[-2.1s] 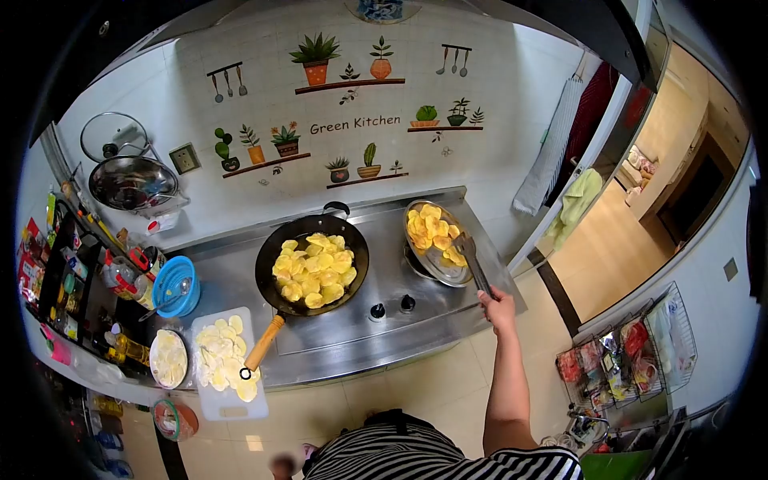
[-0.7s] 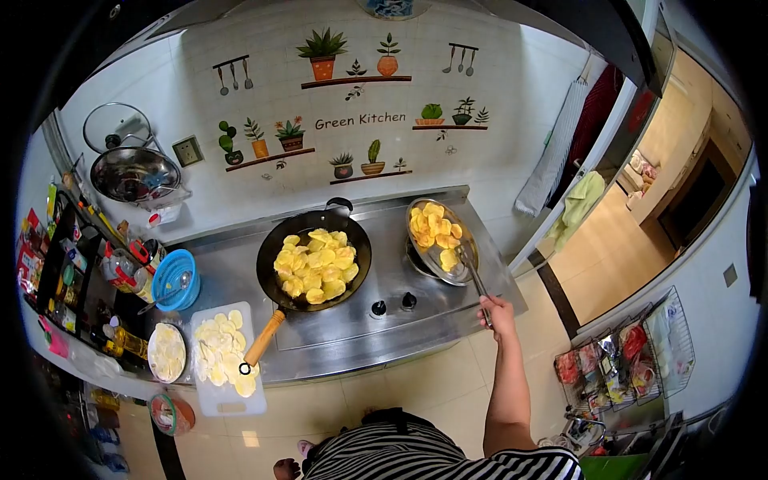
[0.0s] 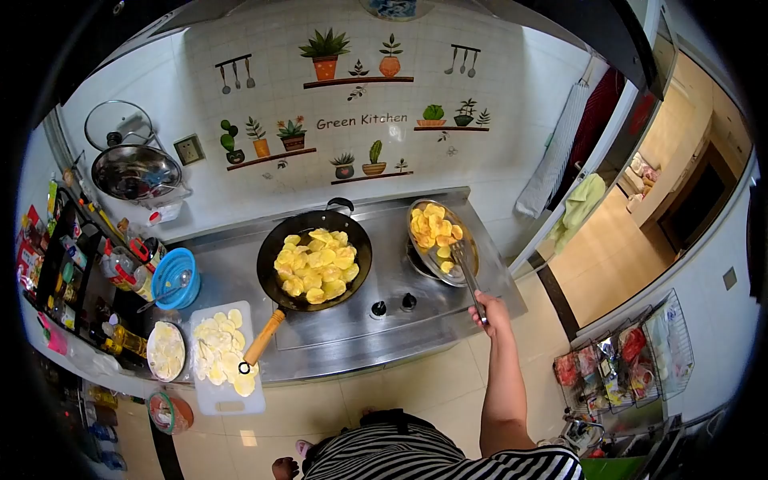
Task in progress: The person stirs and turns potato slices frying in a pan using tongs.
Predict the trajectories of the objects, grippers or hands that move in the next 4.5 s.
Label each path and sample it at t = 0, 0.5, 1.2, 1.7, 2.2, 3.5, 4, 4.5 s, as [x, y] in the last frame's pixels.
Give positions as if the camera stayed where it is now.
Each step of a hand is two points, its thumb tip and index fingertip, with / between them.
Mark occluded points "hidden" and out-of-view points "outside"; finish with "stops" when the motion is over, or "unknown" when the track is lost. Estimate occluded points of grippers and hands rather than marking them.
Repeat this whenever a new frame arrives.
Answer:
metal slotted tongs: [469, 278] [474, 276] [460, 277] [451, 274] [406, 255] [321, 241] [300, 272] [288, 280]
single pale potato slice: [444, 253] [437, 255] [435, 252] [434, 250] [378, 229] hidden hidden hidden
left hand: [289, 459]/[291, 467] [294, 460]/[291, 468] [287, 452]/[292, 465] [286, 456]/[294, 466] [288, 457]/[288, 456] [292, 473]/[295, 474] [265, 467]/[266, 468] [262, 478]/outside
right hand: [477, 292]/[474, 298] [479, 288]/[474, 296] [471, 283]/[466, 297] [455, 287]/[454, 297] [420, 278]/[421, 288] [336, 252]/[344, 246] [315, 281]/[328, 288] [305, 294]/[319, 299]

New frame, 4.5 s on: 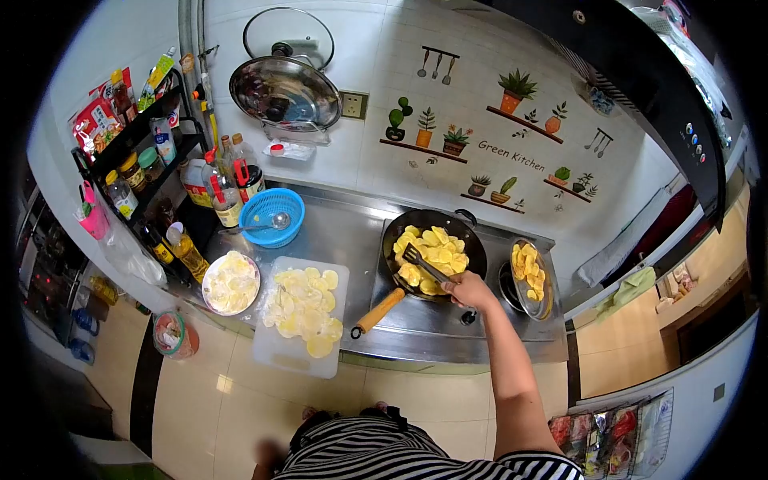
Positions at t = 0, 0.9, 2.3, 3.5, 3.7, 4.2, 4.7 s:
metal slotted tongs: [430, 268] [481, 283] [483, 281] [484, 271] [487, 272] [541, 290] [507, 289]
left hand: [271, 439]/[272, 443] [279, 420]/[278, 420] [276, 420]/[277, 426] [274, 429]/[274, 430] [278, 429]/[277, 428] [278, 429]/[276, 429] [287, 431]/[276, 430]
right hand: [444, 285]/[450, 293] [487, 306]/[486, 314] [488, 304]/[495, 300] [487, 295]/[497, 292] [492, 296]/[500, 292] [538, 313]/[545, 314] [514, 314]/[521, 312]

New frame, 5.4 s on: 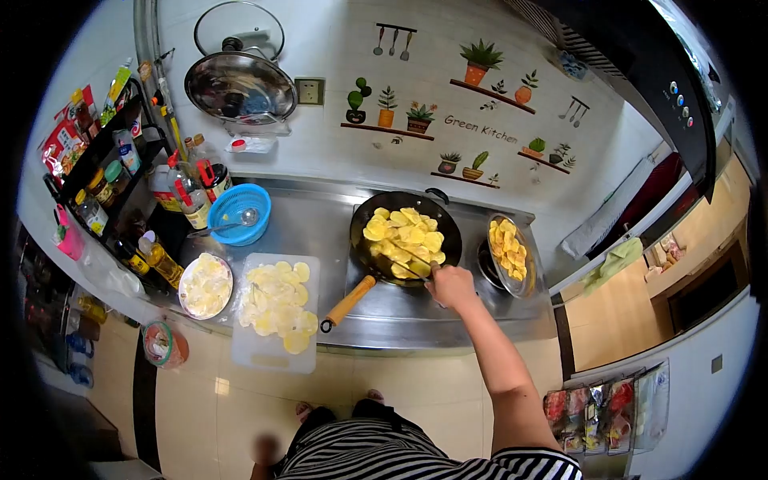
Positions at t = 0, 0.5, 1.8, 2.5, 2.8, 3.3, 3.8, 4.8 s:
metal slotted tongs: [409, 263] [451, 239] [433, 250] [396, 256] [421, 255] [428, 225] [416, 256] [413, 245]
right hand: [428, 287]/[437, 268] [455, 260]/[466, 255] [442, 265]/[456, 261] [411, 274]/[425, 268] [439, 275]/[453, 266] [433, 246]/[443, 241] [433, 274]/[445, 264] [420, 264]/[431, 257]

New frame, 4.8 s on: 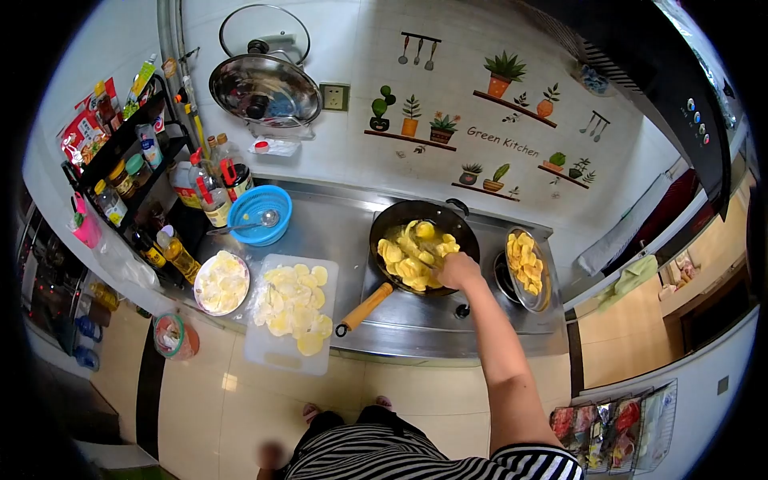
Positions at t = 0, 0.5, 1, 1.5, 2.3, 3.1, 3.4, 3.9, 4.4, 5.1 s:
metal slotted tongs: [432, 254] [418, 266] [454, 258] [459, 253] [453, 249] [428, 243] [451, 254] [474, 264] [482, 263] [495, 272]
left hand: [277, 443]/[273, 441] [277, 435]/[277, 435] [276, 441]/[275, 443] [274, 441]/[275, 441] [275, 445]/[277, 447] [275, 447]/[277, 448] [275, 442]/[275, 442] [276, 432]/[276, 433] [272, 437]/[275, 440] [274, 425]/[275, 426]
right hand: [438, 274]/[449, 267] [434, 296]/[450, 287] [463, 281]/[477, 273] [464, 272]/[478, 271] [457, 272]/[468, 268] [442, 268]/[446, 265] [459, 274]/[464, 266] [479, 283]/[486, 277] [485, 283]/[495, 280] [500, 294]/[511, 290]

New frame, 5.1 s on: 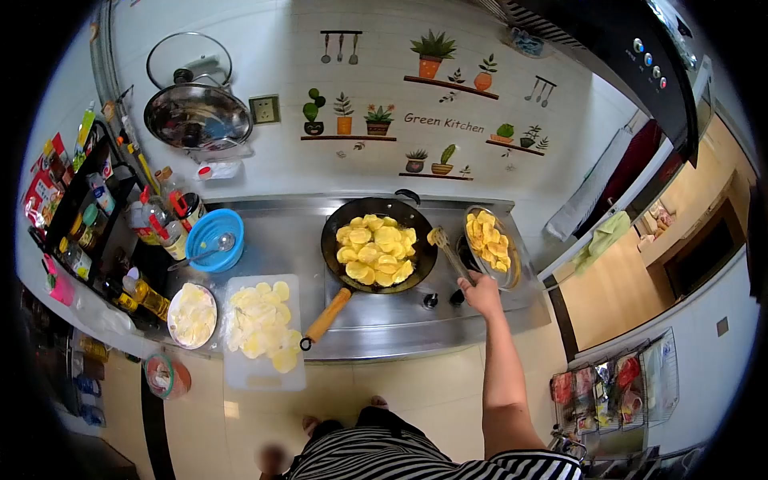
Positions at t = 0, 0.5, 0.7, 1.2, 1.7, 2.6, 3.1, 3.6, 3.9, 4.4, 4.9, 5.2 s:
metal slotted tongs: [454, 258] [490, 262] [508, 271] [519, 271] [432, 267] [387, 243] [387, 261] [390, 242] [368, 239] [375, 227] [393, 227] [415, 235]
left hand: [274, 445]/[275, 446] [279, 436]/[279, 436] [284, 440]/[281, 439] [276, 434]/[277, 435] [272, 440]/[271, 439] [279, 462]/[280, 463] [287, 454]/[280, 458] [283, 458]/[275, 458] [290, 463]/[280, 466] [288, 471]/[284, 470] [285, 468]/[281, 467] [293, 468]/[286, 470]
right hand: [462, 280]/[474, 273] [495, 284]/[502, 280] [512, 292]/[517, 295] [519, 291]/[514, 299] [444, 299]/[456, 285] [398, 265]/[411, 256] [400, 285]/[412, 274] [407, 262]/[417, 252] [389, 260]/[393, 243] [399, 246]/[394, 230] [409, 242]/[413, 227] [434, 261]/[434, 250]

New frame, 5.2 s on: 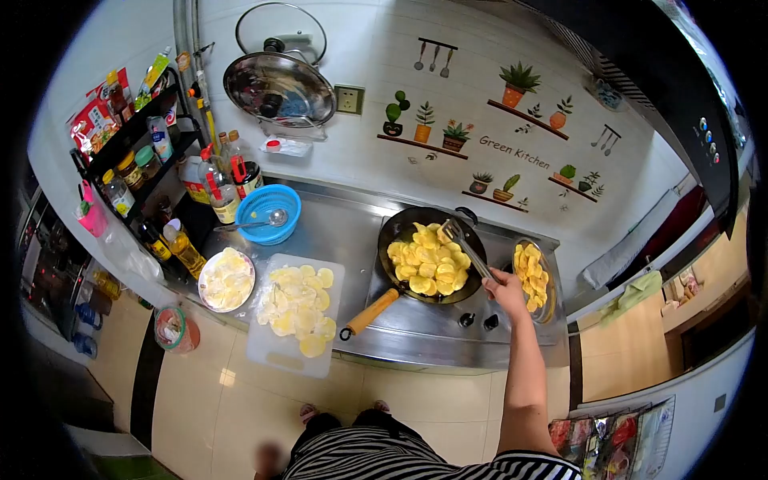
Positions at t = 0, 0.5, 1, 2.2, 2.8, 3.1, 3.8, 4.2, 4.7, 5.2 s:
metal slotted tongs: [472, 253] [493, 283] [499, 285] [552, 303] [467, 252] [448, 247] [440, 270] [474, 256] [448, 263] [435, 276]
left hand: [283, 450]/[275, 450] [276, 434]/[269, 433] [275, 433]/[269, 432] [278, 424]/[276, 421] [274, 430]/[275, 433] [279, 445]/[276, 445] [273, 436]/[272, 440] [276, 440]/[268, 445] [275, 439]/[274, 441] [276, 433]/[275, 435]
right hand: [484, 281]/[486, 271] [502, 309]/[510, 300] [507, 313]/[517, 303] [549, 328]/[557, 324] [477, 279]/[486, 264] [457, 269]/[464, 262] [458, 296]/[467, 284] [481, 281]/[488, 272] [457, 286]/[465, 277] [454, 301]/[463, 288]

